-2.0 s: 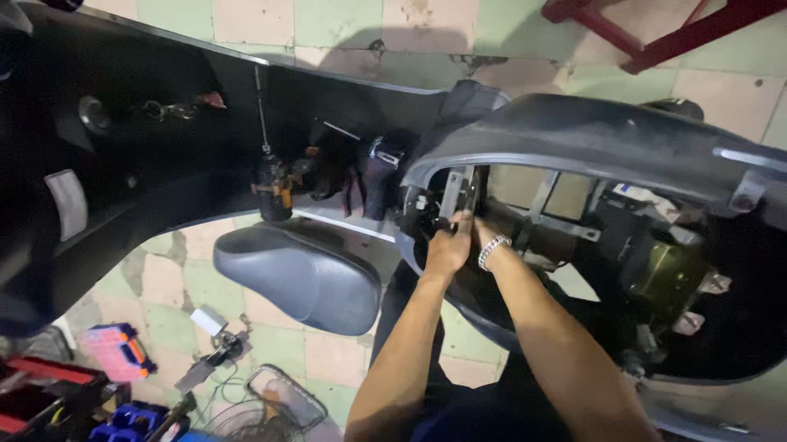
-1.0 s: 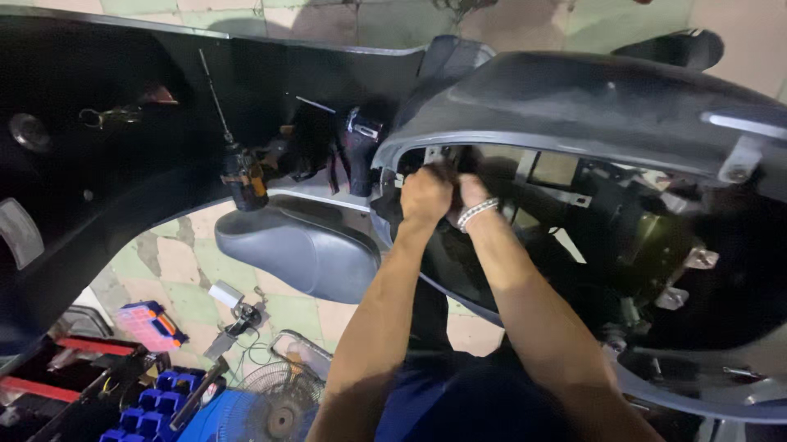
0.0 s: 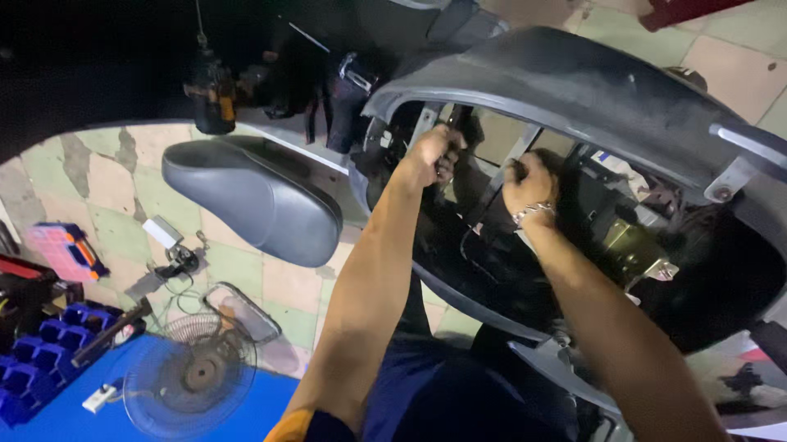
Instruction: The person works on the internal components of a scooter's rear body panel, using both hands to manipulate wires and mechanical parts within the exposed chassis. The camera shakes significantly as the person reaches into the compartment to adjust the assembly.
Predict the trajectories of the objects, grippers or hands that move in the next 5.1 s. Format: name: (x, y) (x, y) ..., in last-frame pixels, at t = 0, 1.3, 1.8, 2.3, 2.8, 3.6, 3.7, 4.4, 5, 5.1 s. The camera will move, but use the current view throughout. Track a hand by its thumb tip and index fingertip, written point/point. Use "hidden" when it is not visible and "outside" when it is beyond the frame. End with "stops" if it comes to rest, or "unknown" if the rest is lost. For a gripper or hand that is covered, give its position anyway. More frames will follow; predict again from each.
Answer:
dark metal wrench: hidden (521, 182) (511, 304) (511, 328) (512, 360) hidden hidden hidden hidden hidden
left hand: (458, 139)/(454, 146) (459, 167)/(437, 175) (433, 295)/(422, 280) outside outside (445, 208)/(420, 185) (450, 195)/(427, 173) (447, 166)/(442, 170) (463, 165)/(429, 136) (452, 173)/(433, 140)
right hand: (508, 162)/(517, 162) (509, 179)/(525, 165) (498, 308)/(503, 289) (469, 359)/(476, 335) (511, 382)/(514, 346) (463, 184)/(441, 183) (461, 171)/(434, 170) (467, 140)/(450, 127) (450, 132)/(441, 133) (443, 130)/(437, 135)

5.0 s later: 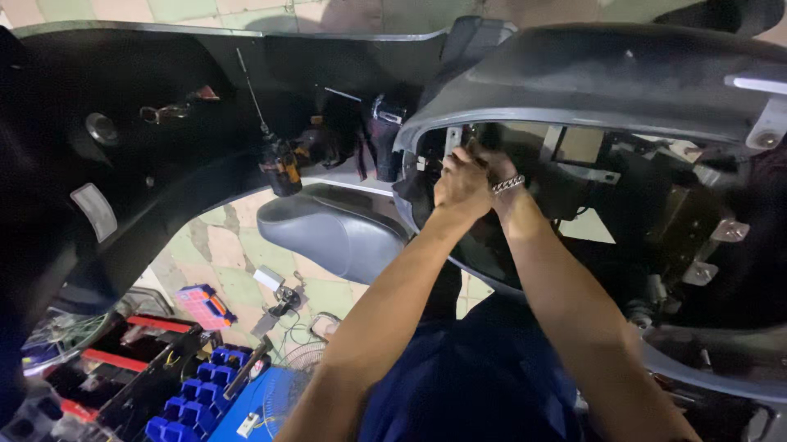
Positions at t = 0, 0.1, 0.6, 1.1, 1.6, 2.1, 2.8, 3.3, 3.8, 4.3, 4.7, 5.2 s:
silver wrench: hidden hidden hidden hidden hidden hidden hidden hidden (459, 189) (465, 182) (469, 176) (474, 168)
dark metal wrench: hidden hidden hidden (507, 167) (540, 172) (528, 188) (550, 172) (551, 169) (562, 168) (554, 172) (557, 171) (555, 158)
left hand: (490, 172)/(454, 153) (483, 180)/(460, 155) (478, 167)/(470, 165) (483, 164)/(473, 182) (477, 167)/(474, 186) (490, 149)/(492, 160) (476, 151)/(472, 158) (478, 168)/(473, 167) (468, 202)/(456, 190) (487, 179)/(471, 187) (492, 168)/(479, 175) (476, 187)/(468, 190)
right hand: (475, 142)/(467, 145) (471, 141)/(465, 147) (472, 153)/(464, 159) (498, 170)/(511, 170) (526, 172)/(553, 176) (519, 185)/(550, 186) (529, 179)/(559, 171) (529, 176)/(562, 165) (535, 181)/(571, 169) (536, 181)/(561, 183) (539, 187)/(566, 187) (546, 172)/(570, 172)

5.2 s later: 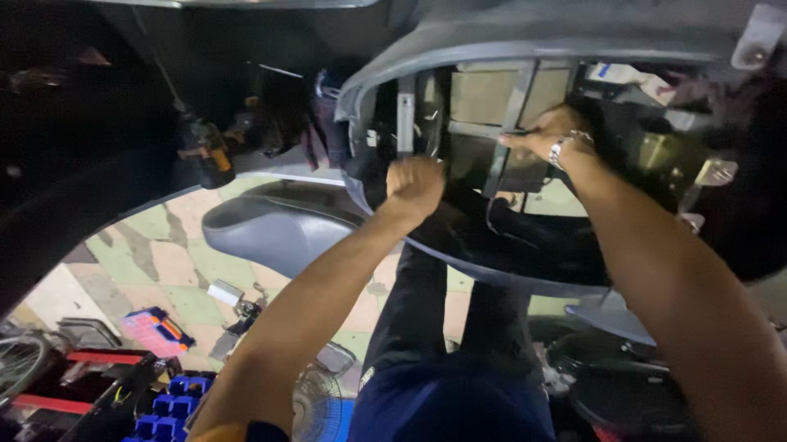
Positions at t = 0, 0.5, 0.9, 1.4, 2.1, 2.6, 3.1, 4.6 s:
silver wrench: (433, 150) (436, 159) (440, 163) (429, 164) (427, 190) (432, 188) (432, 189) (428, 149)
left hand: (437, 171)/(429, 175) (441, 178)/(429, 197) (441, 202)/(440, 204) (435, 198)/(429, 195) (427, 176)/(414, 175) (441, 179)/(416, 176) (445, 181)/(415, 176) (433, 152)/(425, 159)
right hand: (509, 148)/(534, 147) (502, 156)/(526, 134) (507, 154)/(533, 144) (498, 158)/(532, 152) (479, 158)/(499, 163) (479, 154)/(497, 156) (479, 154)/(500, 156) (450, 149)/(435, 150)

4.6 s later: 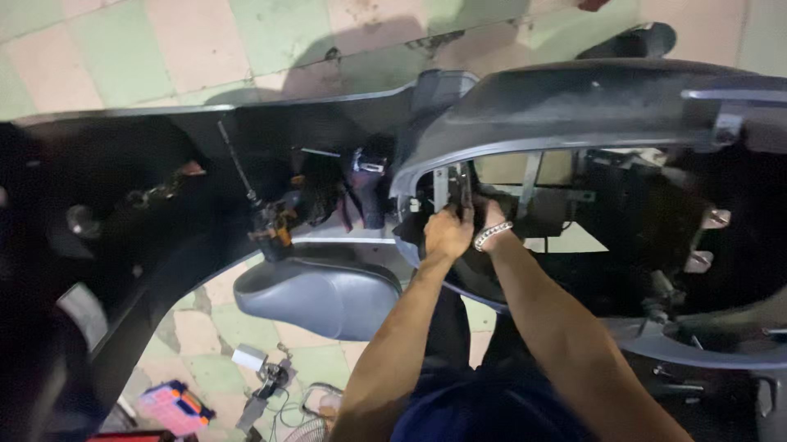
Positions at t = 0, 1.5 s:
silver wrench: (465, 203) (446, 283)
left hand: (471, 206)/(461, 211) (441, 327)/(441, 337)
right hand: (472, 197)/(460, 200) (501, 296)/(499, 310)

